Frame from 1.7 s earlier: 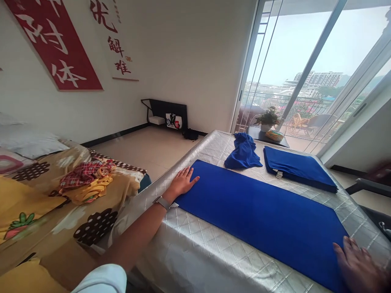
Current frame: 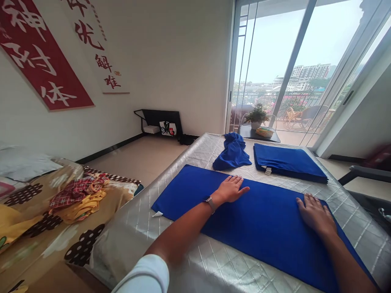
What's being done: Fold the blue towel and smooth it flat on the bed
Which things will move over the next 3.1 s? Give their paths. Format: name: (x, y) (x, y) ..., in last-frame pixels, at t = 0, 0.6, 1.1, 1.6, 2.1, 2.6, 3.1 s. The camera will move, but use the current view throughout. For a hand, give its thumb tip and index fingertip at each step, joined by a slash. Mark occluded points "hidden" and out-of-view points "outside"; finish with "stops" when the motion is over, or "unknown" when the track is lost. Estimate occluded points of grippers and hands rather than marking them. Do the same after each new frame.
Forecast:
left hand: (248, 190)/(244, 180) (200, 173)/(198, 168) (196, 171)/(192, 166) stops
right hand: (300, 199)/(307, 195) (299, 199)/(307, 195) (313, 202)/(322, 199) (255, 194)/(259, 185) (272, 195)/(277, 188) (311, 204)/(319, 200) (238, 201)/(242, 187)

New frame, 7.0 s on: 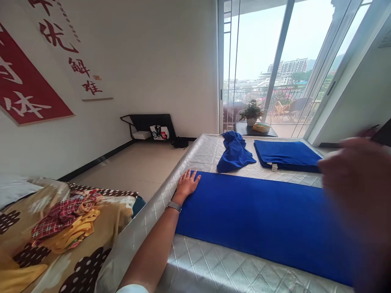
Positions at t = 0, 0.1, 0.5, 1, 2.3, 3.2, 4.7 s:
left hand: (200, 176)/(195, 170) (200, 176)/(195, 170) (200, 176)/(195, 170) (199, 176)/(195, 170) (211, 178)/(206, 171) (199, 174)/(194, 169) (199, 175)/(194, 169)

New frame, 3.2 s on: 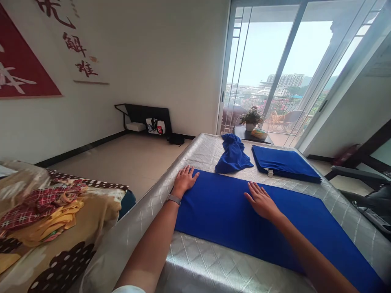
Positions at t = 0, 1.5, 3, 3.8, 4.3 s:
left hand: (198, 173)/(193, 167) (198, 173)/(193, 167) (213, 198)/(209, 185) (186, 192)/(179, 181) (185, 192)/(177, 182)
right hand: (245, 193)/(247, 184) (241, 198)/(245, 187) (305, 209)/(311, 202) (252, 210)/(256, 197) (323, 246)/(317, 232)

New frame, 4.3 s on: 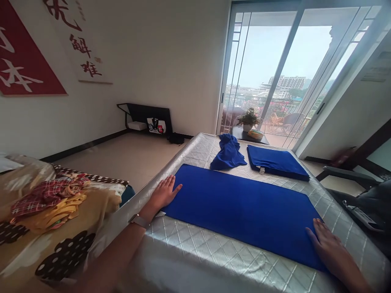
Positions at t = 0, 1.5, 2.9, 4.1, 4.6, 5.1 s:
left hand: (181, 186)/(174, 177) (181, 204)/(176, 188) (236, 214)/(229, 196) (193, 172)/(183, 166) stops

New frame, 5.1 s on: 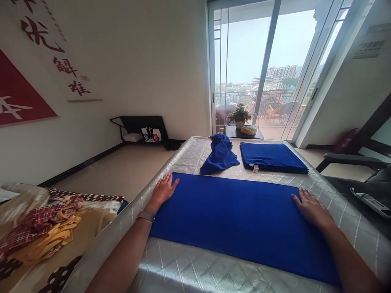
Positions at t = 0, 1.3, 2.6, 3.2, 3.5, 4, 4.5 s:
right hand: (293, 196)/(300, 189) (294, 194)/(301, 189) (273, 195)/(277, 185) (292, 195)/(297, 189) (244, 197)/(246, 186) (253, 196)/(256, 185) (299, 196)/(305, 191)

